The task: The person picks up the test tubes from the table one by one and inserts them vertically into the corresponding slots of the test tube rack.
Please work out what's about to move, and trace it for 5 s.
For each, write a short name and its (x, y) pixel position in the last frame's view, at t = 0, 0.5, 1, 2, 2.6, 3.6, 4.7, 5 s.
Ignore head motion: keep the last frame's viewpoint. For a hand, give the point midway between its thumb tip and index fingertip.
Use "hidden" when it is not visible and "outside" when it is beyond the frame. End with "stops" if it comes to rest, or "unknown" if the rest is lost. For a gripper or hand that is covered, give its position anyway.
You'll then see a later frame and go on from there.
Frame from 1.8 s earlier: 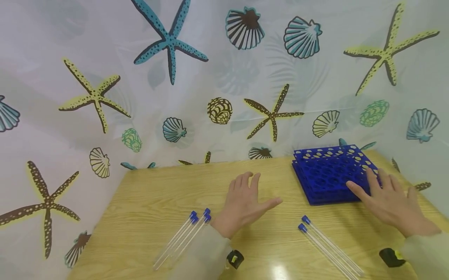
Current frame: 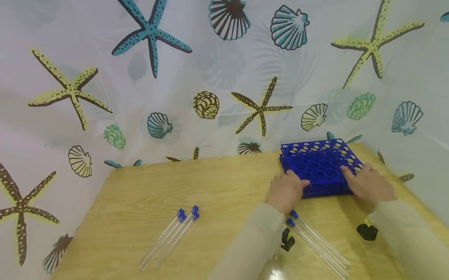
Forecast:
blue test tube rack: (320, 167) (316, 169) (306, 170) (285, 173) (272, 175) (254, 181) (241, 189) (241, 190)
left hand: (297, 181) (290, 182) (281, 184) (261, 188) (247, 193) (226, 193) (209, 204) (207, 207)
right hand: (352, 168) (345, 170) (335, 172) (314, 171) (299, 177) (281, 189) (268, 198) (267, 200)

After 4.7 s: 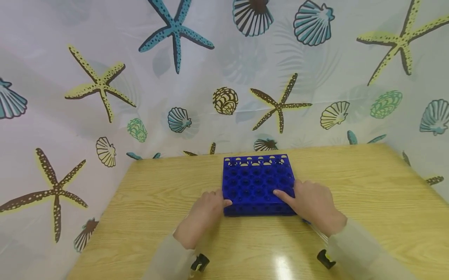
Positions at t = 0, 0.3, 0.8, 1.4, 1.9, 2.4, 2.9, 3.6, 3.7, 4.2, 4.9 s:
clear test tube with blue cap: (321, 235) (321, 235) (321, 235) (321, 235) (321, 235) (321, 235) (321, 235) (331, 236) (331, 236) (332, 232) (320, 198)
right hand: (286, 194) (284, 196) (284, 198) (285, 198) (288, 195) (305, 195) (317, 213) (319, 220) (319, 220) (319, 213) (314, 183)

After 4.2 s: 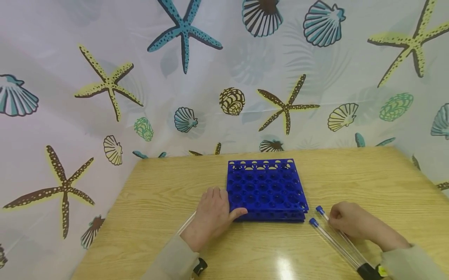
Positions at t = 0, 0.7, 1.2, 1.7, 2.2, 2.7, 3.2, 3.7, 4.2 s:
clear test tube with blue cap: (344, 236) (333, 202) (324, 184) (316, 180) (308, 184) (304, 196) (302, 199) (304, 196) (304, 195)
right hand: (326, 216) (321, 186) (321, 171) (316, 171) (307, 177) (303, 188) (301, 192) (302, 189) (304, 189)

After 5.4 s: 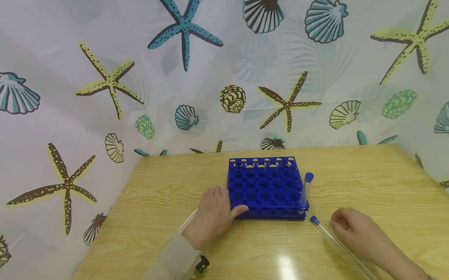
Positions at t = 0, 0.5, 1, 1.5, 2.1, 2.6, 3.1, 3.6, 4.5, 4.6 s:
clear test tube with blue cap: (342, 248) (342, 247) (343, 248) (345, 249) (344, 242) (339, 224) (330, 198) (320, 179) (305, 169) (304, 170)
right hand: (326, 219) (326, 231) (326, 232) (327, 233) (328, 226) (326, 209) (322, 190) (316, 173) (302, 169) (302, 170)

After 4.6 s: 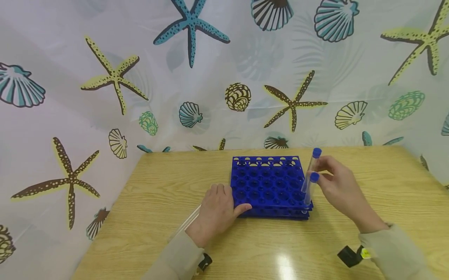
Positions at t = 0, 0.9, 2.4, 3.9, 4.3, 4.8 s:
clear test tube with blue cap: (310, 170) (307, 178) stops
left hand: (239, 201) (239, 201) (239, 201) (239, 201) (239, 200) (220, 196)
right hand: (307, 170) (303, 175) (310, 187) (299, 186) (298, 187) (299, 193)

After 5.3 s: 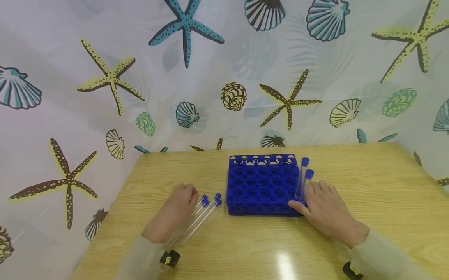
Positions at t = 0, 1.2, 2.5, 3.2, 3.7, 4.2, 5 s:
clear test tube with blue cap: (184, 222) (184, 221) (192, 203) (216, 180) (240, 172) (257, 161) (292, 155)
left hand: (200, 193) (196, 204) (202, 184) (222, 167) (246, 160) (259, 150) (289, 149)

